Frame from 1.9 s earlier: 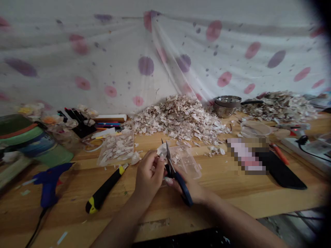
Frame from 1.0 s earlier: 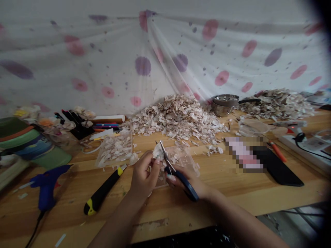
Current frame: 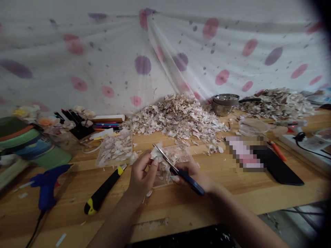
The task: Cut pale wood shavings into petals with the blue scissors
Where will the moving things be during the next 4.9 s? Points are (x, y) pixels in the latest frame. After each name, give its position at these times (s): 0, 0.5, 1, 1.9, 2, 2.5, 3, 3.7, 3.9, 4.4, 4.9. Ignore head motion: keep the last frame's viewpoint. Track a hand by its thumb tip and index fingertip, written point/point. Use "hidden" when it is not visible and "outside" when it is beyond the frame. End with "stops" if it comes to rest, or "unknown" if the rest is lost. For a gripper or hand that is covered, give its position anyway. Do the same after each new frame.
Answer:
blue-handled scissors: (176, 170) (180, 172) (185, 170) (188, 170) (188, 170) (191, 169) (186, 158) (182, 161) (183, 159) (182, 163) (185, 155)
pale wood shaving: (156, 154) (157, 158) (160, 161) (163, 165) (163, 165) (163, 166) (170, 174) (173, 177) (172, 176) (173, 176) (165, 154)
left hand: (156, 159)/(159, 168) (156, 161)/(160, 167) (161, 165)/(163, 172) (162, 168)/(163, 173) (162, 168)/(163, 173) (162, 169)/(163, 173) (168, 176)/(169, 182) (169, 179)/(169, 183) (170, 178)/(169, 181) (171, 178)/(171, 180) (165, 157)/(165, 163)
right hand: (170, 182)/(180, 181) (175, 185)/(183, 182) (183, 182)/(190, 181) (189, 183)/(195, 182) (189, 182)/(196, 182) (191, 181)/(200, 181) (178, 169)/(182, 170) (175, 173)/(178, 171) (174, 172)/(178, 169) (175, 174)/(178, 172) (179, 164)/(178, 163)

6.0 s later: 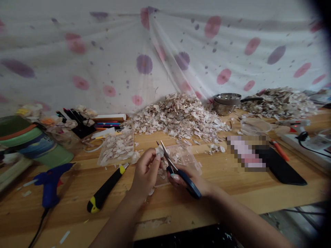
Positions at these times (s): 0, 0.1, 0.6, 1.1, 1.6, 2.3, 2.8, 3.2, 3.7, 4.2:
blue-handled scissors: (174, 169) (174, 169) (175, 170) (178, 169) (183, 170) (187, 171) (188, 171) (189, 170) (188, 154) (188, 154)
pale wood shaving: (159, 152) (159, 152) (158, 152) (158, 154) (160, 158) (162, 160) (163, 162) (163, 162) (173, 155) (178, 157)
left hand: (160, 154)/(162, 162) (160, 155)/(161, 163) (158, 154)/(161, 160) (158, 155)/(160, 163) (159, 159)/(161, 168) (160, 161)/(162, 170) (162, 163)/(162, 171) (161, 163)/(162, 171) (172, 158)/(173, 171) (175, 161)/(178, 160)
right hand: (173, 179)/(171, 180) (173, 179)/(171, 181) (173, 178)/(175, 182) (175, 179)/(183, 182) (183, 179)/(188, 181) (186, 181)/(194, 182) (188, 181)/(197, 182) (190, 180)/(199, 181) (179, 162)/(180, 162) (179, 161)/(184, 162)

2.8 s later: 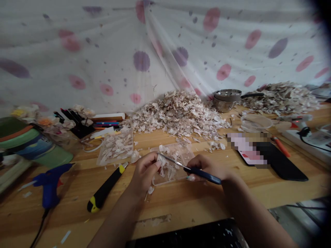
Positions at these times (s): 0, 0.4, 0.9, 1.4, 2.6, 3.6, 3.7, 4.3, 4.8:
blue-handled scissors: (188, 169) (188, 168) (187, 152) (187, 152) (184, 156) (182, 157) (182, 157) (195, 147) (196, 143)
pale wood shaving: (161, 161) (162, 161) (172, 153) (177, 156) (178, 160) (177, 160) (177, 160) (164, 148) (107, 139)
left hand: (160, 162)/(161, 170) (160, 162)/(161, 170) (171, 157)/(172, 170) (174, 160)/(177, 159) (179, 165)/(178, 170) (176, 164)/(176, 171) (176, 164)/(176, 172) (166, 154)/(169, 154) (109, 144)/(113, 146)
right hand: (187, 180)/(196, 180) (189, 179)/(199, 179) (178, 160)/(180, 160) (178, 159)/(183, 161) (181, 163)/(183, 165) (181, 165)/(183, 167) (182, 164)/(183, 166) (185, 150)/(188, 154) (188, 145)/(190, 150)

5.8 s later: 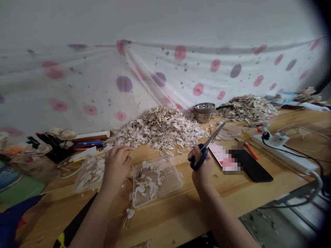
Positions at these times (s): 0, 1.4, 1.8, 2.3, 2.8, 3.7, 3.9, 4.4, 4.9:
blue-handled scissors: (205, 147) (188, 149) (210, 148) (216, 149) (208, 146) (211, 152) (210, 152) (204, 152) (210, 152)
left hand: (129, 153)/(131, 149) (165, 152)/(166, 148) (146, 148)/(147, 147) (178, 143)/(175, 147) (175, 138)/(174, 141) (163, 133)/(164, 131) (171, 134)/(169, 131) (172, 136)/(173, 135) (173, 138)/(176, 132)
right hand: (195, 146)/(193, 156) (172, 156)/(179, 153) (196, 146)/(199, 148) (205, 145)/(205, 148) (194, 145)/(197, 146) (196, 148)/(200, 150) (196, 149)/(199, 151) (190, 152)/(193, 152) (194, 150)/(197, 152)

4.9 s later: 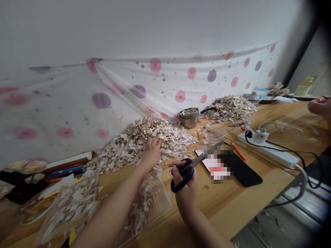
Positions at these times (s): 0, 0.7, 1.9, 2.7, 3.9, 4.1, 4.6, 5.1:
blue-handled scissors: (191, 165) (187, 160) (147, 192) (154, 179) (157, 176) (159, 175) (161, 171) (152, 180)
pale wood shaving: hidden (154, 150) (140, 198) (139, 195) (141, 194) (141, 193) (131, 195) (134, 191)
left hand: (159, 150)/(161, 144) (154, 153)/(155, 156) (136, 201)/(141, 201) (137, 198)/(139, 191) (137, 198)/(140, 196) (135, 198)/(139, 197) (125, 194)/(128, 188) (127, 194)/(131, 189)
right hand: (174, 166)/(178, 167) (171, 163)/(176, 163) (145, 198)/(142, 191) (140, 194)/(148, 186) (145, 187)/(151, 182) (147, 186)/(152, 180) (150, 181)/(156, 177) (137, 195)/(147, 188)

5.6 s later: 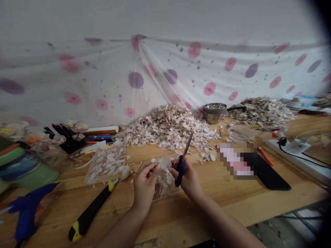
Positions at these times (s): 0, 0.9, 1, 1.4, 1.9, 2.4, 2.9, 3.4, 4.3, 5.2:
blue-handled scissors: (183, 160) (186, 158) (185, 159) (165, 180) (178, 174) (189, 169) (190, 169) (191, 169) (179, 167) (164, 181)
pale wood shaving: (165, 164) (167, 163) (164, 159) (146, 151) (162, 166) (167, 167) (166, 167) (169, 169) (158, 164) (152, 160)
left hand: (158, 166)/(160, 163) (165, 169)/(166, 172) (162, 166)/(163, 167) (145, 160)/(147, 161) (158, 172)/(161, 172) (161, 172)/(164, 178) (161, 177)/(164, 180) (164, 179)/(166, 184) (154, 170)/(158, 171) (152, 166)/(155, 169)
right hand: (170, 168)/(176, 165) (174, 165)/(178, 163) (174, 165)/(178, 164) (157, 191)/(159, 185) unknown

